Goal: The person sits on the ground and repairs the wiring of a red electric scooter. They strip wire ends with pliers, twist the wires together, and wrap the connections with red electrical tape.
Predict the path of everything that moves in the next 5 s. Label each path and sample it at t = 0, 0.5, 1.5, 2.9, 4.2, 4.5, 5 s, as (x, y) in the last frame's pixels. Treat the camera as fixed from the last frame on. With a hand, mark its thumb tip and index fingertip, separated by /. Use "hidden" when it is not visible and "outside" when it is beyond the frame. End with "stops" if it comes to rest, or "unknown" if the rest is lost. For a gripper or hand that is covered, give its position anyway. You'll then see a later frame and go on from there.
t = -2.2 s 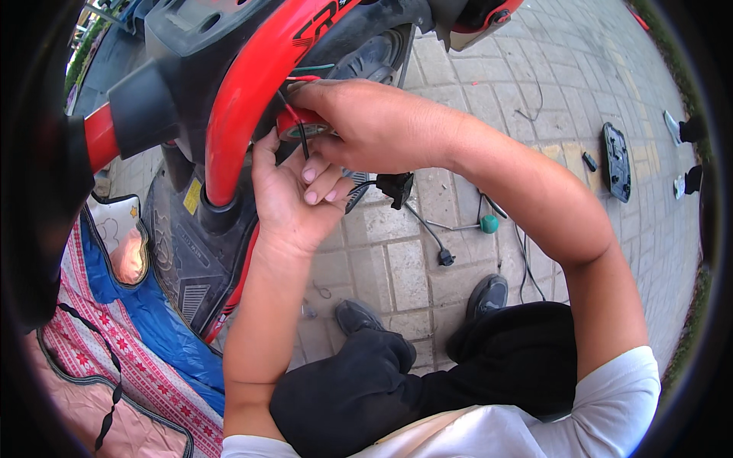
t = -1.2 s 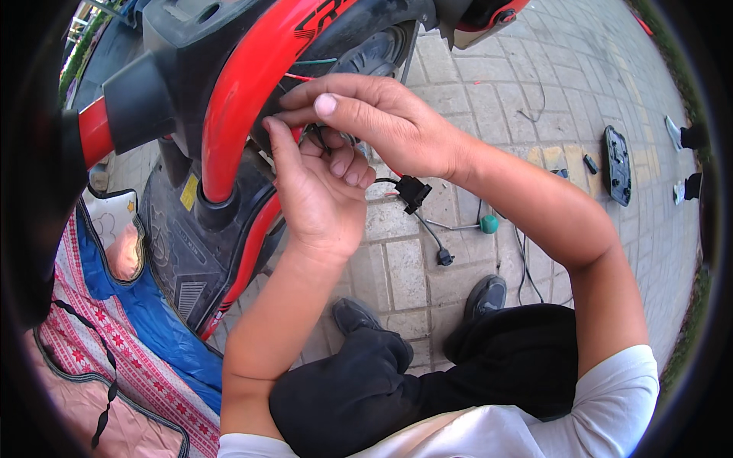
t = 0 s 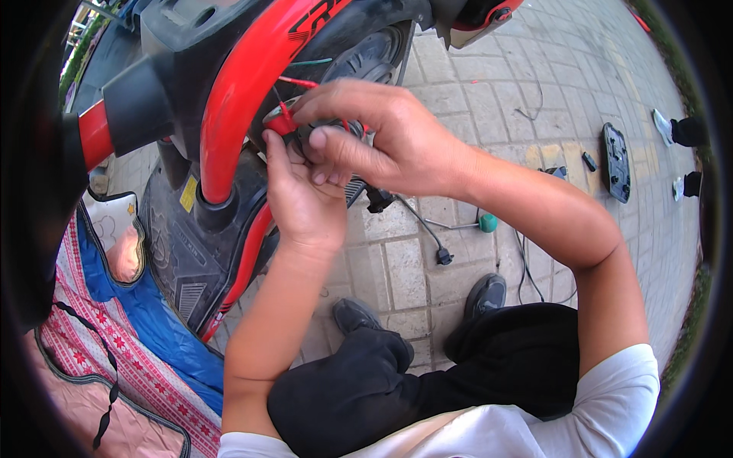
red electrical tape roll: (286, 121) (306, 120) (296, 122) (298, 104) hidden hidden (522, 260)
black socket with red and black wires: (379, 198) (339, 192) (366, 184) (387, 162) (380, 188) (367, 200) (398, 185)
left hand: (263, 138)/(308, 148) (260, 132)/(281, 173) (254, 125)/(268, 174) (265, 113)/(275, 162) (274, 111)/(302, 104) (280, 104)/(302, 107) (281, 98)/(325, 86)
right hand: (319, 146)/(295, 114) (305, 150)/(307, 111) (299, 147)/(301, 121) (302, 114)/(297, 99) (423, 278)/(416, 256) (504, 266)/(507, 256) (429, 225)/(421, 212)

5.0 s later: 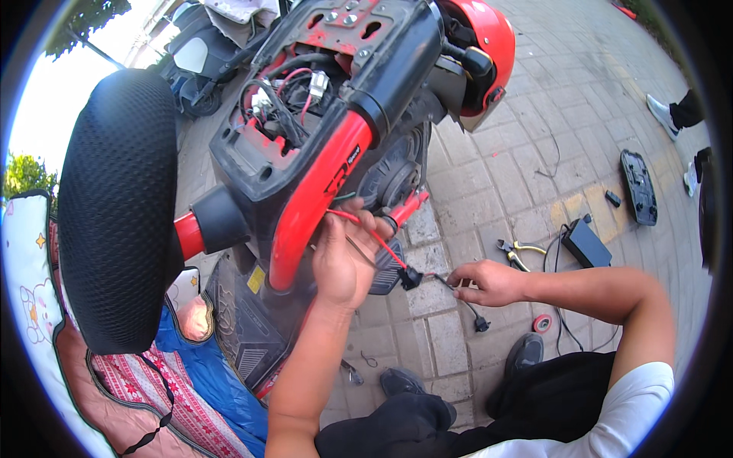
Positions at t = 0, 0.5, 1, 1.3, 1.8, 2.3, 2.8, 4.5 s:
screwdriver with green ball handle: (517, 288) (517, 288) (517, 288) (517, 288) (536, 224) (547, 136) (515, 94) (200, 148)
black socket with red and black wires: (410, 277) (383, 307) (408, 279) (402, 276) stops
left hand: (327, 214)/(358, 201) (320, 214)/(342, 220) (397, 270)/(410, 246) (401, 308)/(402, 280) (316, 276)/(290, 239) (356, 181)/(323, 160) (344, 160)/(323, 158) (197, 276)/(202, 265)
right hand: (459, 298)/(453, 288) (445, 352)/(443, 346) (465, 363)/(470, 358) (527, 296)/(522, 285) (530, 296)/(528, 277) (556, 161)/(545, 143) (535, 153)/(507, 132) (217, 148)/(206, 124)

